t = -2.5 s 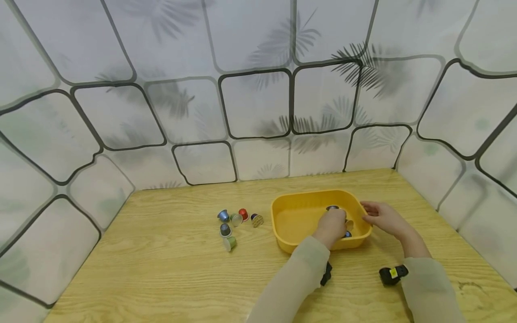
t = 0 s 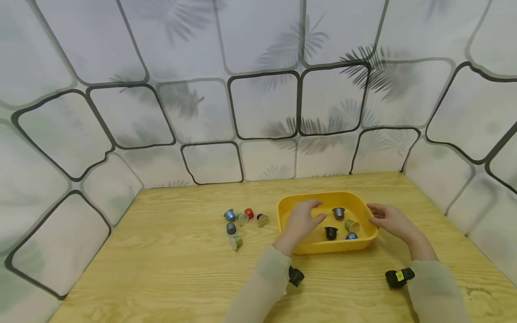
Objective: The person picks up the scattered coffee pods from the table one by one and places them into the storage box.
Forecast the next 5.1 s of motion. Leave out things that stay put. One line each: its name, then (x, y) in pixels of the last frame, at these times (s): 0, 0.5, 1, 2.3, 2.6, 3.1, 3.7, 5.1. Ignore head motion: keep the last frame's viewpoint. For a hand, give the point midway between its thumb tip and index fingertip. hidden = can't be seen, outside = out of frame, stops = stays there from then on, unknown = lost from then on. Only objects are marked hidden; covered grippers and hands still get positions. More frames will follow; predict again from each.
left hand: (325, 208) (308, 207) (296, 209) (248, 221) (246, 228) (242, 232) (239, 236) (239, 240)

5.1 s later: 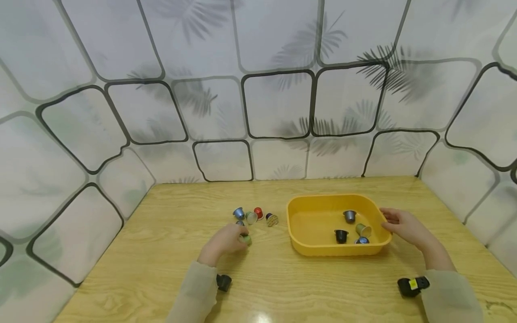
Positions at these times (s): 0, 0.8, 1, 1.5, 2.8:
light green coffee pod: (246, 240) (248, 235) (251, 230) (261, 220) (303, 216)
left hand: (247, 239) (251, 234) (254, 230) (263, 220) (305, 217)

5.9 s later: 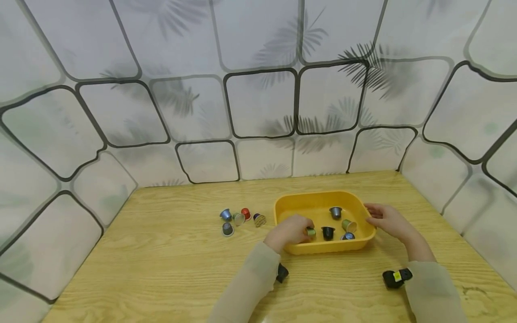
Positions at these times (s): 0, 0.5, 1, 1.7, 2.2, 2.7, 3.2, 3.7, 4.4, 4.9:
left hand: (313, 234) (312, 235) (312, 235) (313, 233) (315, 227) (309, 219) (291, 212) (270, 208) (264, 213) (264, 216)

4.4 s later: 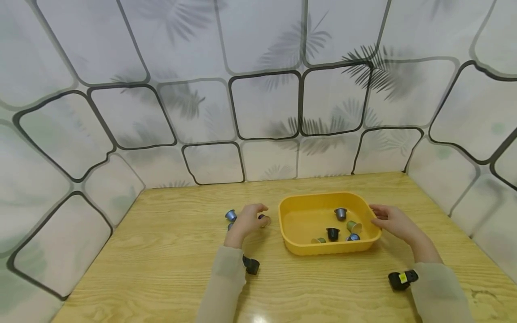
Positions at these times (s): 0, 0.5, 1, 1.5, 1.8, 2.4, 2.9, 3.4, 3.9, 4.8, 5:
dark purple coffee pod: (263, 217) (264, 219) (263, 218) (264, 219) (265, 221) (265, 224) (265, 223) (264, 227) (263, 212) (277, 203) (280, 203)
left hand: (269, 213) (269, 216) (268, 217) (269, 218) (269, 219) (268, 222) (267, 223) (266, 223) (267, 211) (280, 204) (284, 203)

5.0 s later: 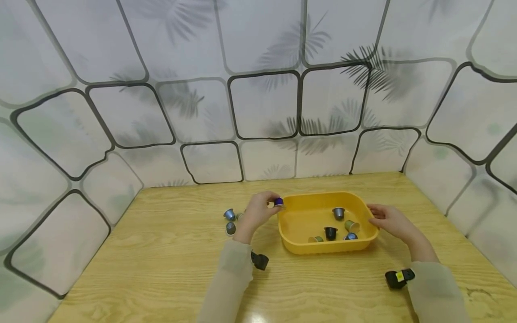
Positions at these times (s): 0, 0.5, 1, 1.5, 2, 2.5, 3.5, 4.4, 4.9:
dark purple coffee pod: (279, 202) (287, 203) (293, 205) (298, 206) (304, 207) (307, 211) (308, 217) (311, 225) (311, 225)
left hand: (283, 203) (292, 205) (297, 205) (302, 207) (308, 208) (311, 211) (312, 218) (312, 227) (312, 227)

